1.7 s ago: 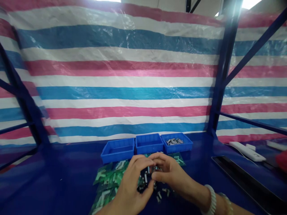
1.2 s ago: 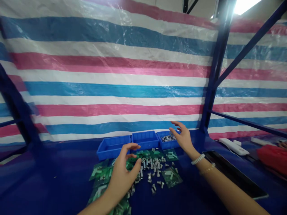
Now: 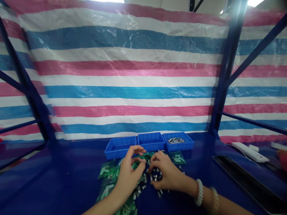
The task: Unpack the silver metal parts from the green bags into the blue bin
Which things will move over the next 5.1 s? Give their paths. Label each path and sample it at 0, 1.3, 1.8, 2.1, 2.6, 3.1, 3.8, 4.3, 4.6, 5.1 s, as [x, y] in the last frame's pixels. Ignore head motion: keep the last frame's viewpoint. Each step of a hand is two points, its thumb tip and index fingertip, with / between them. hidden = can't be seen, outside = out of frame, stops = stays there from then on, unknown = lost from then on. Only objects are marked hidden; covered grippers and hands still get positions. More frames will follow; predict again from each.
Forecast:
silver metal sleeve: hidden [152, 159] [152, 158] [152, 160] [155, 163] [167, 139] hidden hidden hidden hidden
left hand: [144, 159]/[144, 151] [150, 159]/[147, 155] [150, 162]/[146, 156] [151, 163]/[148, 159] [151, 163]/[151, 156] [144, 160]/[148, 150] [143, 156]/[144, 150] [146, 154]/[145, 154] [144, 149]/[145, 156] [144, 154]/[145, 153]
right hand: [153, 186]/[150, 175] [173, 138]/[154, 143] [157, 152]/[153, 169] [154, 157]/[155, 169] [157, 165]/[155, 164] [168, 140]/[164, 138] [149, 173]/[147, 167] [151, 174]/[150, 165] [149, 174]/[152, 165] [156, 166]/[152, 165]

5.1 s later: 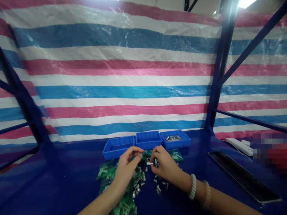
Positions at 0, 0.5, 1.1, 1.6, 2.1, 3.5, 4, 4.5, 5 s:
silver metal sleeve: [150, 164] [150, 161] [150, 161] [153, 156] [169, 135] hidden hidden hidden hidden
silver metal sleeve: hidden hidden hidden hidden hidden [150, 154] [151, 158] stops
left hand: [142, 153]/[143, 152] [150, 155]/[150, 162] [152, 165]/[148, 160] [149, 160]/[145, 154] [148, 162]/[144, 152] [147, 158]/[145, 154] [148, 155]/[148, 157] [150, 158]/[147, 156] [147, 154]/[149, 159]
right hand: [154, 164]/[151, 163] [150, 163]/[153, 161] [153, 151]/[154, 167] [153, 157]/[154, 155] [169, 136]/[168, 134] [152, 157]/[153, 156] [151, 162]/[153, 156] [150, 166]/[152, 160] [153, 162]/[153, 157]

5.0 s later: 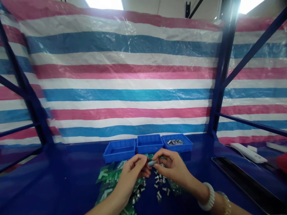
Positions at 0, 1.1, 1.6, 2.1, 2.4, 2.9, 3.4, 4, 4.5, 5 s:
silver metal sleeve: [152, 163] [151, 166] [152, 168] [153, 161] [167, 138] hidden hidden hidden hidden hidden
silver metal sleeve: hidden hidden hidden hidden hidden hidden hidden [152, 156] [152, 161] [150, 164]
left hand: [148, 157]/[150, 163] [151, 163]/[150, 163] [155, 167]/[151, 166] [153, 163]/[149, 164] [151, 161]/[148, 161] [150, 161]/[147, 160] [150, 161]/[147, 160] [150, 160]/[149, 162] [150, 160]/[149, 163] [152, 167]/[147, 160]
right hand: [154, 166]/[153, 161] [153, 165]/[151, 159] [152, 165]/[152, 162] [154, 164]/[151, 159] [168, 140]/[167, 138] [167, 152]/[165, 153] [156, 165]/[154, 168] [154, 156]/[151, 157] [150, 163]/[151, 147] [157, 150]/[155, 168]

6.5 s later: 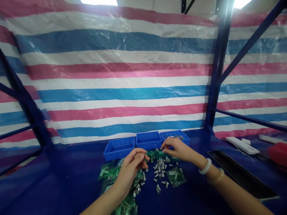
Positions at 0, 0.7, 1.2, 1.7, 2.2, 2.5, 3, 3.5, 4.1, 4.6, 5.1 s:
left hand: [144, 153]/[146, 153] [141, 152]/[141, 151] [142, 159]/[144, 154] [143, 156]/[145, 157] [146, 166]/[143, 164] [140, 186]/[139, 171] [131, 165]/[136, 160] [135, 163]/[140, 161] [152, 170]/[154, 173] [150, 167]/[154, 168] [144, 160]/[146, 160]
right hand: [163, 149]/[162, 148] [165, 153]/[161, 154] [170, 148]/[165, 150] [174, 155]/[164, 156] [157, 169]/[150, 172] [155, 171]/[149, 175] [150, 181]/[136, 183] [153, 175]/[148, 181] [155, 173]/[157, 177] [154, 171]/[156, 176] [154, 176]/[154, 177]

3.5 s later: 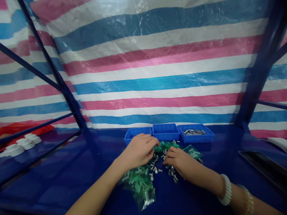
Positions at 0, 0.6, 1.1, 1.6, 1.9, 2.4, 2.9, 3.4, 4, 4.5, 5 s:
left hand: [152, 150]/[157, 149] [169, 159]/[171, 162] [167, 156]/[171, 158] [161, 148]/[163, 148] [165, 147]/[164, 149] [169, 150]/[165, 152] [161, 152]/[164, 155] [141, 130]/[141, 126] [150, 136]/[154, 130] [150, 139]/[156, 137] [150, 139]/[156, 137]
right hand: [170, 163]/[164, 168] [172, 162]/[174, 166] [171, 160]/[173, 164] [171, 165]/[171, 165] [172, 154]/[170, 153] [169, 157]/[167, 148] [167, 154]/[167, 154] [190, 125]/[187, 122] [183, 136]/[176, 134] [184, 138]/[177, 136] [190, 141]/[179, 129]

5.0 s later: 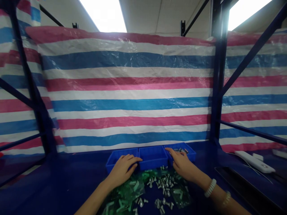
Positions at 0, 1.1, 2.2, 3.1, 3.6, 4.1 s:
short silver screw: hidden hidden [156, 181] [154, 179] [154, 157] [154, 157]
left hand: [136, 164]/[143, 161] [146, 171]/[151, 164] [157, 179]/[155, 181] [149, 180]/[148, 169] [150, 183]/[155, 173] [152, 204]/[156, 202]
right hand: [176, 163]/[165, 150] [167, 197]/[161, 198] [157, 183]/[157, 181] [156, 178]/[155, 179] [161, 163]/[161, 163] [161, 185]/[161, 187]

